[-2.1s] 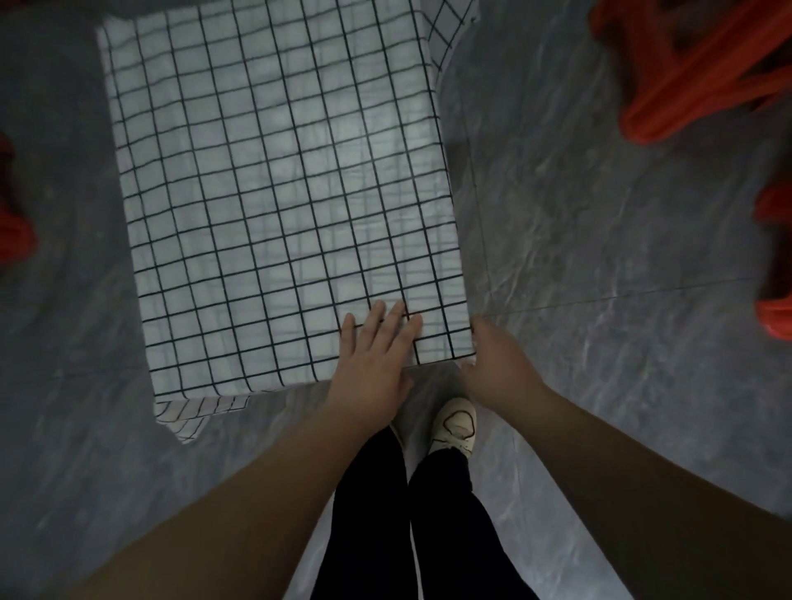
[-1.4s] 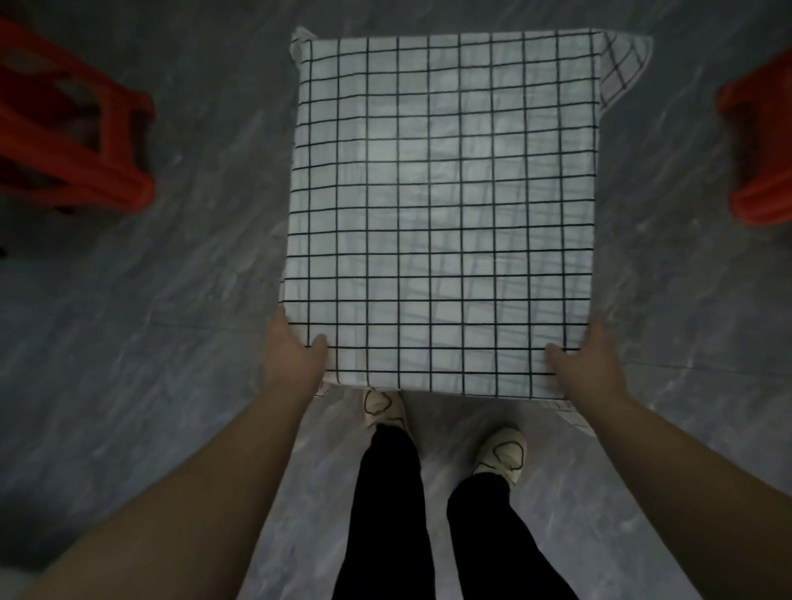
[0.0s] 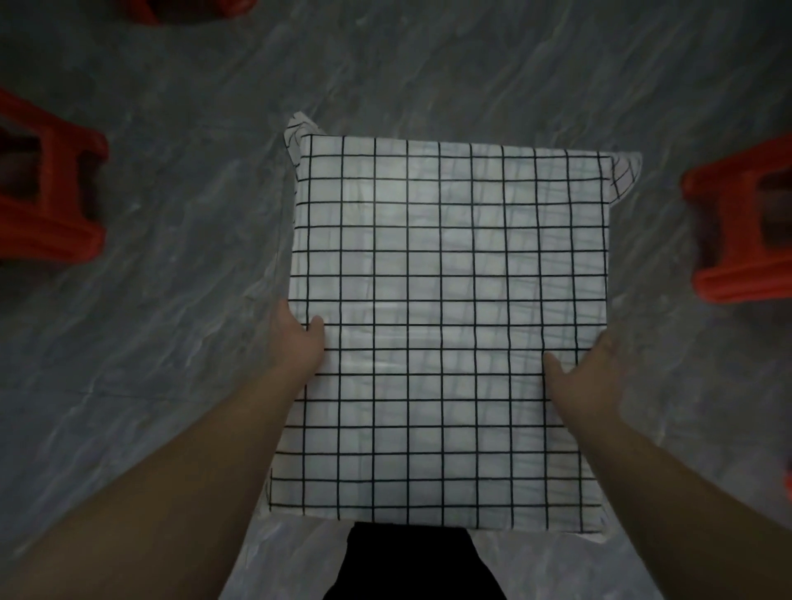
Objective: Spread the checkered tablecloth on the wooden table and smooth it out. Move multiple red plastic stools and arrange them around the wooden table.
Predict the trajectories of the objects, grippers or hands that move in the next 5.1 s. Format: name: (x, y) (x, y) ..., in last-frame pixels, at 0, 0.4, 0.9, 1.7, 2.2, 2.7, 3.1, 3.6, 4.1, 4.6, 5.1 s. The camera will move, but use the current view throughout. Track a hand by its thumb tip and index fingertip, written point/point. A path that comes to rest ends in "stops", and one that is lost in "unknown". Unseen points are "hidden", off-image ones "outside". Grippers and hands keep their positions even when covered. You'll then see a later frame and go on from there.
white checkered tablecloth: (445, 324) (447, 332) (448, 329) (438, 334) (437, 319) (438, 298) (443, 285) (444, 295) (320, 158) stops
left hand: (315, 314)/(278, 291) (321, 259)/(291, 227) (332, 227)/(303, 192) (357, 206)/(361, 166) (414, 347)/(422, 305) (377, 440)/(384, 386) (375, 492)/(381, 440) (286, 556)/(282, 488) unknown
right hand: (544, 355)/(608, 337) (569, 265)/(610, 247) (557, 237)/(596, 215) (552, 211)/(560, 179) (493, 359)/(485, 320) (508, 442)/(506, 394) (488, 499)/(480, 450) (531, 559)/(541, 493) unknown

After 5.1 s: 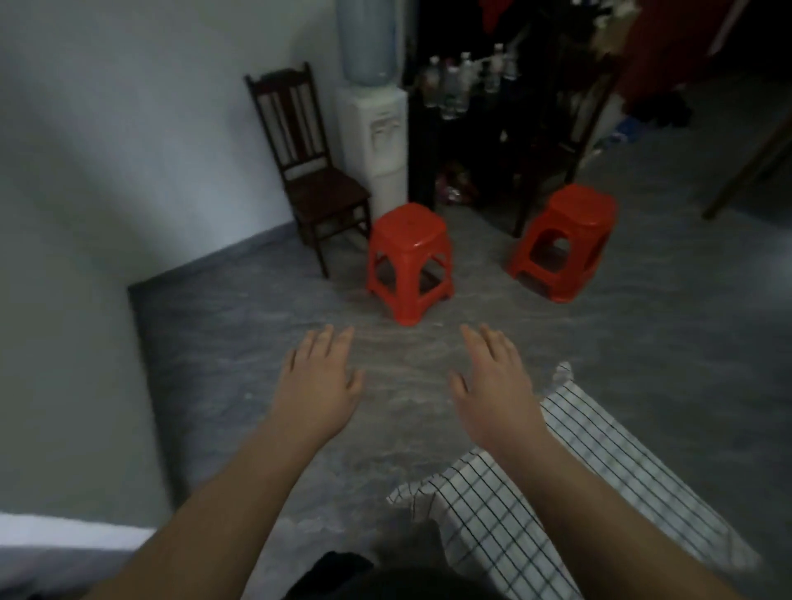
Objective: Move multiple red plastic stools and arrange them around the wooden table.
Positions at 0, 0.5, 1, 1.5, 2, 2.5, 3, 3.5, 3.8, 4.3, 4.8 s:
plain red plastic stool: (410, 257) (410, 257) (410, 257) (410, 257) (410, 257) (407, 275) (409, 268) (435, 221) (443, 223) (443, 284) (440, 338)
left hand: (360, 365)/(345, 322) (212, 283)/(195, 257) (230, 198)/(224, 177) (342, 141)/(340, 127) (386, 180)/(387, 175) (402, 211)/(393, 211) (400, 207)/(398, 206) (419, 143)/(421, 143) (436, 138)/(442, 139) (455, 201)/(469, 200) (465, 274)/(490, 277)
right hand: (453, 369)/(468, 323) (286, 276)/(298, 239) (283, 205)/(299, 181) (377, 154)/(391, 140) (415, 193)/(432, 191) (420, 223)/(437, 235) (420, 222)/(435, 230) (425, 164)/(449, 174) (423, 168)/(444, 176) (411, 242)/(424, 263) (418, 299)/(415, 332)

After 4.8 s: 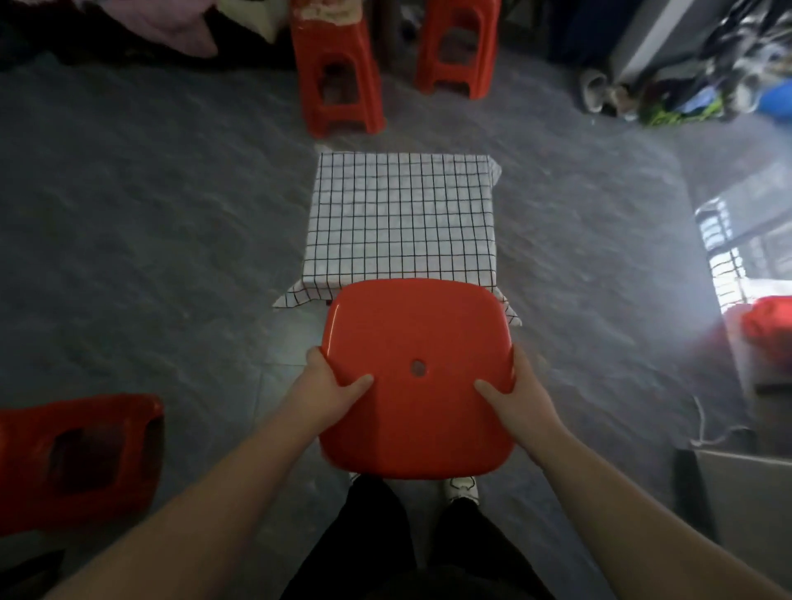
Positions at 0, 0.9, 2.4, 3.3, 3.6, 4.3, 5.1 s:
embossed red plastic stool: (77, 460) (77, 460) (77, 460) (77, 460) (77, 460) (44, 462) outside
left hand: (370, 374)/(330, 356) (382, 360)/(358, 348) outside outside outside outside outside
right hand: (472, 380)/(501, 344) (438, 363)/(460, 344) (65, 427)/(85, 349) outside outside outside outside

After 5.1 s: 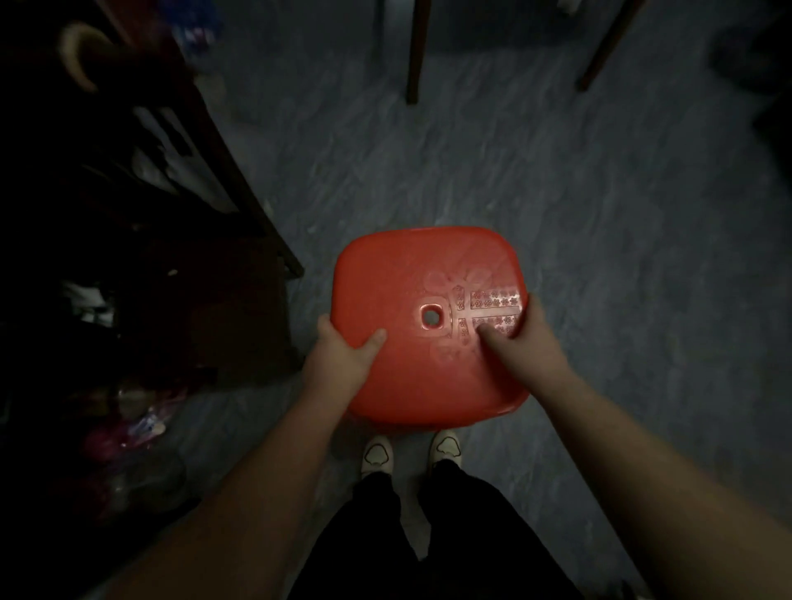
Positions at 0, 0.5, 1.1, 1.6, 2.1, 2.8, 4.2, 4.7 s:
embossed red plastic stool: (431, 322) (558, 310) outside outside outside outside (685, 502) (685, 502)
left hand: (382, 329)/(334, 313) (544, 273)/(455, 199) outside outside outside outside outside outside
right hand: (481, 325)/(508, 301) (714, 381)/outside outside outside outside outside outside outside

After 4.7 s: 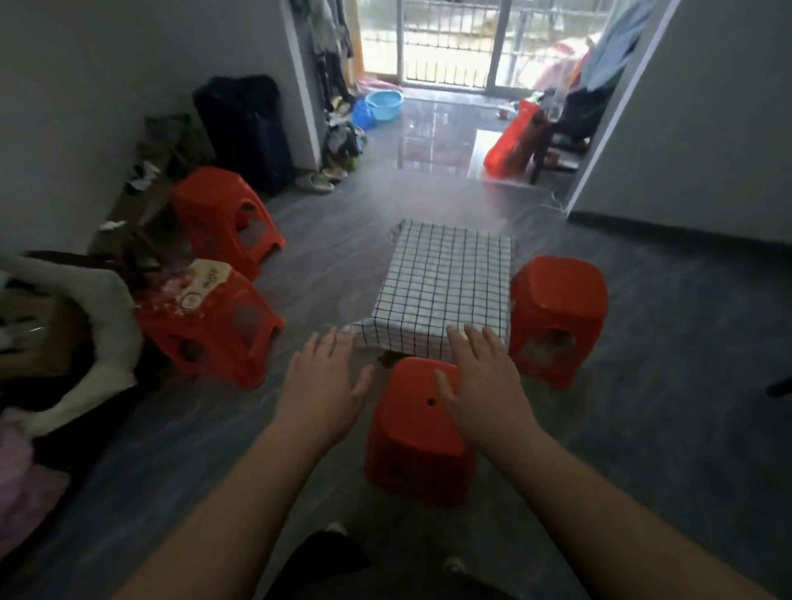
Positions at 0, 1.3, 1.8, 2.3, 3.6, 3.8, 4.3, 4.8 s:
red stool with floral seat: (208, 319) (208, 319) (208, 319) (208, 319) (216, 298) (217, 277) (161, 185) (165, 159)
left hand: (368, 365)/(347, 328) outside (32, 217)/(16, 205) (83, 220)/(83, 210) (182, 286)/(165, 271) (179, 263)/(165, 248) (108, 168)/(99, 151) (115, 138)/(113, 121)
right hand: (438, 366)/(453, 325) outside/(13, 234) (76, 201)/(96, 180) (112, 207)/(137, 194) (205, 280)/(229, 265) (203, 259)/(228, 244) (131, 169)/(165, 148) (135, 141)/(176, 125)

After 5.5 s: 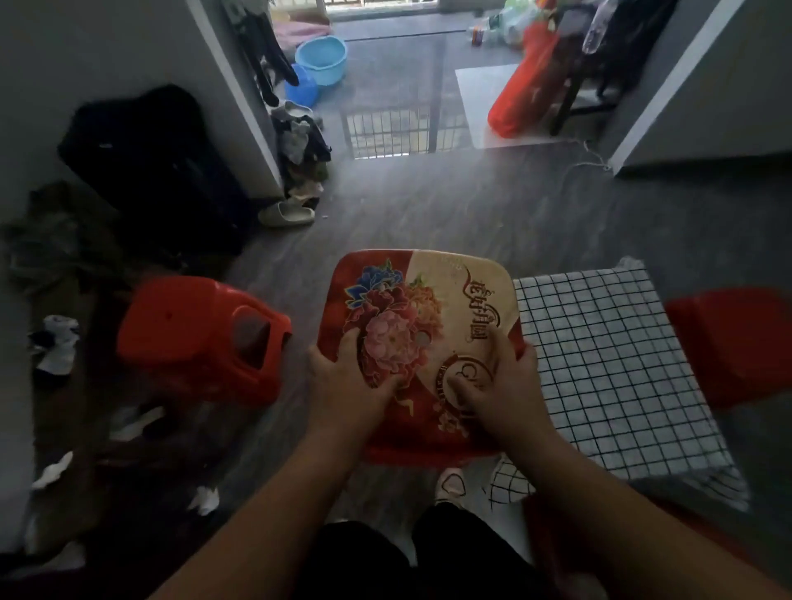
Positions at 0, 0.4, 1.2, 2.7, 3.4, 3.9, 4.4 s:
red stool with floral seat: (422, 346) (427, 371) (427, 392) (438, 370) stops
left hand: (402, 373)/(353, 325) (410, 377)/(382, 349) (398, 396)/(381, 374) (39, 456)/(5, 416) outside (39, 269)/(26, 256) (110, 295)/(97, 283)
right hand: (451, 374)/(494, 323) (448, 372)/(471, 339) (449, 392)/(451, 369) (111, 413)/(110, 346) outside/(7, 305) (109, 264)/(120, 240) (166, 298)/(185, 279)

